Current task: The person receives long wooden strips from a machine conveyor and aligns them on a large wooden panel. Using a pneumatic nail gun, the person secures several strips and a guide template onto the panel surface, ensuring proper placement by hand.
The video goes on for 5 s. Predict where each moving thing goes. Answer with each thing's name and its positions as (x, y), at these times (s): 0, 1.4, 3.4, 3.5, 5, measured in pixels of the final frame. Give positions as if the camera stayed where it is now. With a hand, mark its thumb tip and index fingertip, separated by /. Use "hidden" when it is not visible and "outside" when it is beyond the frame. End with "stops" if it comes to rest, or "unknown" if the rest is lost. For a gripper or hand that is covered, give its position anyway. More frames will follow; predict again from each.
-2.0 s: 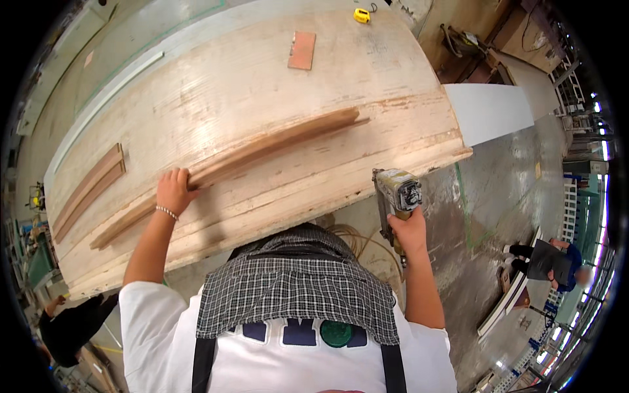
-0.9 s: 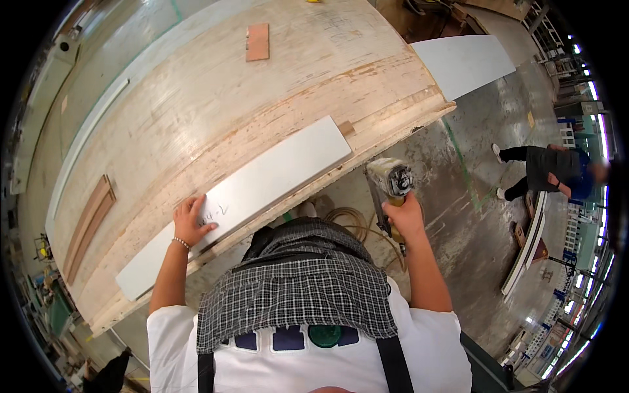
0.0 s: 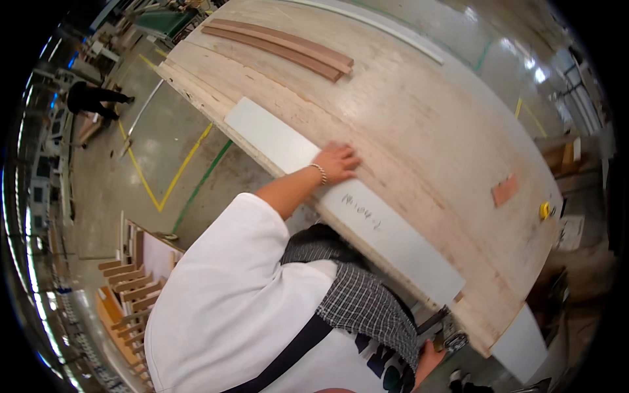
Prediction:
pneumatic nail gun: (447, 334) (396, 371) (183, 84) (183, 84) (195, 105)
long white-faced board with wooden backing strip: (346, 192) (361, 223) stops
small orange notched template: (505, 191) (508, 195) (180, 102) (181, 103) (191, 118)
left hand: (346, 170)/(351, 153) (493, 211)/(502, 202) (185, 116)/(184, 111) (186, 117)/(185, 114) (194, 133)/(197, 126)
right hand: (426, 336)/(436, 338) (384, 375)/(392, 380) (177, 94)/(184, 92) (177, 94)/(184, 93) (185, 116)/(194, 115)

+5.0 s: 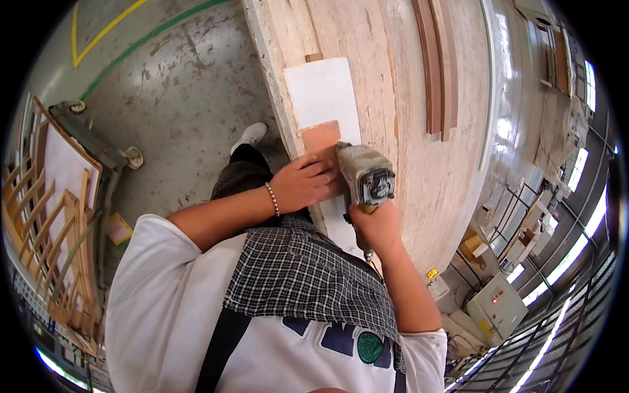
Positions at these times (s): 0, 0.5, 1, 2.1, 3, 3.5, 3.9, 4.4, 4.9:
pneumatic nail gun: (366, 182) (380, 205) (423, 227) (403, 369) (228, 278) (230, 263) (233, 264) (231, 264) (233, 270)
small orange notched template: (323, 149) (325, 173) (351, 228) stops
silver strip of nails: hidden hidden hidden hidden hidden hidden hidden (344, 162) (338, 182)
left hand: (322, 189)/(331, 180) (321, 215)/(333, 207) (345, 258)/(361, 253) (291, 269)/(304, 279) (311, 161)/(317, 160) (330, 156)/(337, 153) (338, 154)/(342, 148) (335, 160)/(344, 156) (333, 182)/(337, 176)
right hand: (353, 204)/(358, 202) (370, 227)/(376, 215) (420, 238)/(416, 214) (393, 370)/(413, 354) (230, 282)/(233, 272) (230, 264)/(232, 257) (232, 265)/(235, 258) (230, 265)/(233, 259) (231, 268)/(232, 265)

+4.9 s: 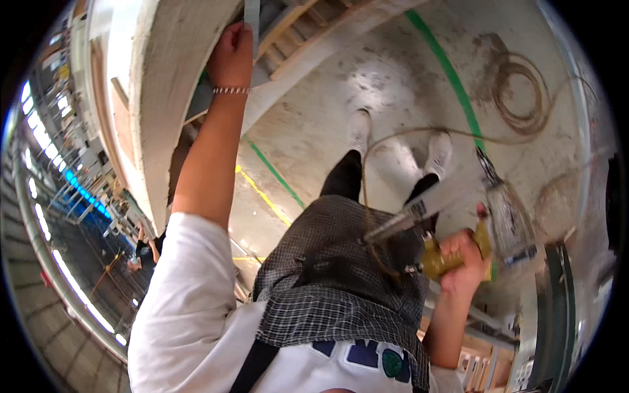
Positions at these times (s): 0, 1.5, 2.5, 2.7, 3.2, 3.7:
pneumatic nail gun: (477, 231) (500, 257) (452, 191) (473, 201) hidden (84, 110)
small orange notched template: (122, 116) (122, 116) (122, 116) (122, 116) (137, 109) (142, 159)
left hand: (250, 30)/(245, 29) (383, 160)/(413, 164) (242, 170)/(335, 143) (281, 173)/(352, 160) (179, 95)/(161, 74) (164, 151)/(160, 147)
right hand: (463, 237)/(467, 226) (475, 271)/(486, 208) (439, 224)/(424, 157) (464, 237)/(449, 167) unknown

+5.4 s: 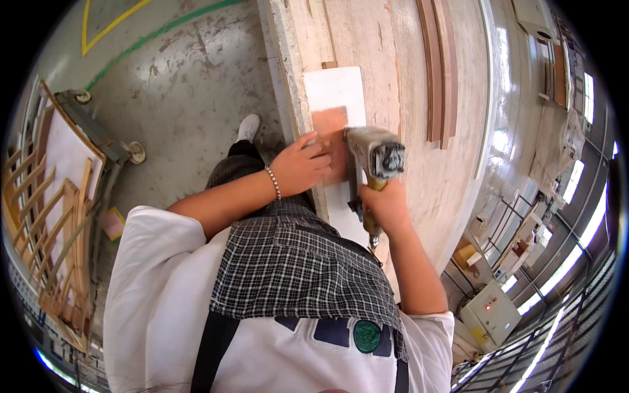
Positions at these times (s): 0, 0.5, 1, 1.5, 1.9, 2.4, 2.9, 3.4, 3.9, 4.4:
pneumatic nail gun: (374, 162) (376, 202) (376, 241) (375, 272) (372, 282) (369, 298) (367, 313) (366, 320) (374, 330) (402, 300)
small orange notched template: (332, 143) (336, 175) (342, 207) (344, 237) (346, 253) (347, 272) (349, 288) (348, 297) (350, 300) (383, 308)
left hand: (319, 176)/(325, 169) (323, 200)/(326, 196) (327, 224)/(329, 222) (331, 251)/(333, 249) (334, 266)/(337, 265) (336, 283)/(337, 282) (338, 296)/(339, 296) (336, 304)/(337, 304) (336, 306)/(339, 304) (374, 281)/(377, 276)
right hand: (362, 187)/(366, 185) (363, 215)/(366, 208) (360, 240)/(365, 228) (361, 264)/(364, 258) (360, 281)/(361, 273) (358, 294)/(360, 289) (357, 306)/(358, 304) (354, 316)/(359, 306) (357, 318)/(363, 308) (393, 288)/(408, 287)

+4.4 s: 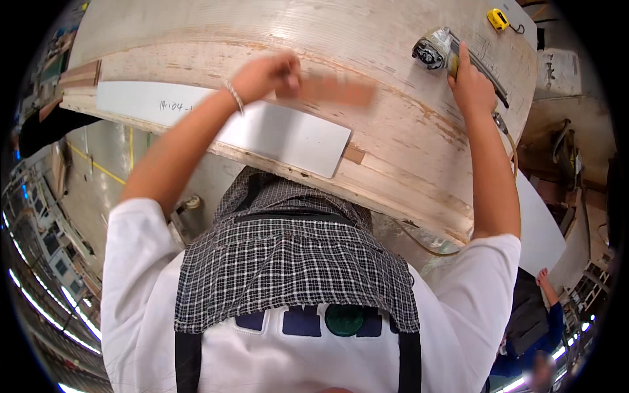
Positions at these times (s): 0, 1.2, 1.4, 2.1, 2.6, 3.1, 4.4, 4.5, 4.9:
pneumatic nail gun: (450, 59) (527, 135) stops
long white-faced board with wooden backing strip: (231, 120) (255, 141) (257, 142) (267, 124) (304, 156) (429, 174) (518, 195) (525, 205) (555, 245)
small orange notched template: (327, 91) (445, 107) stops
left hand: (295, 83)/(296, 72) (274, 123)/(271, 117) (276, 121)/(270, 117) (360, 146)/(340, 122) (230, 176)/(231, 154) (305, 172)/(330, 157) (461, 199)/(443, 180) (474, 221)/(458, 200) (408, 228)/(400, 213)
right hand: (448, 77)/(461, 45) (385, 175)/(386, 173) (389, 175)/(390, 175) (383, 154)/(387, 127) (426, 189)/(427, 185) (507, 229)/(510, 226) (527, 226)/(524, 216) (533, 228)/(530, 220) (533, 235)/(531, 229)

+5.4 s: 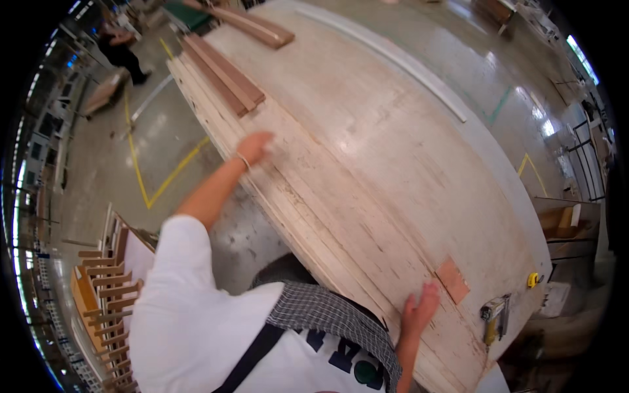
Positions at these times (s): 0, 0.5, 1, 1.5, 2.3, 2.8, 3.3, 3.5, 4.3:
pneumatic nail gun: (494, 317) (494, 317) (494, 317) (495, 308) (451, 366) (455, 362) (469, 365) (469, 392) (443, 205)
brown board with pale center strip: (221, 74) (224, 73) (242, 106) (339, 225) (341, 258) stops
left hand: (270, 153)/(274, 134) (240, 109)/(258, 94) (254, 128)/(277, 115) (383, 298)/(418, 284) (432, 325)/(444, 307) (435, 328)/(446, 310) (433, 326)/(446, 310) (414, 301)/(426, 284) (359, 152)/(352, 140)
right hand: (417, 299)/(431, 285) (402, 311)/(423, 299) (443, 356)/(456, 351) (486, 321)/(492, 315) (445, 379)/(453, 362) (448, 377)/(455, 361) (460, 384)/(473, 365) outside (443, 233)/(442, 227)

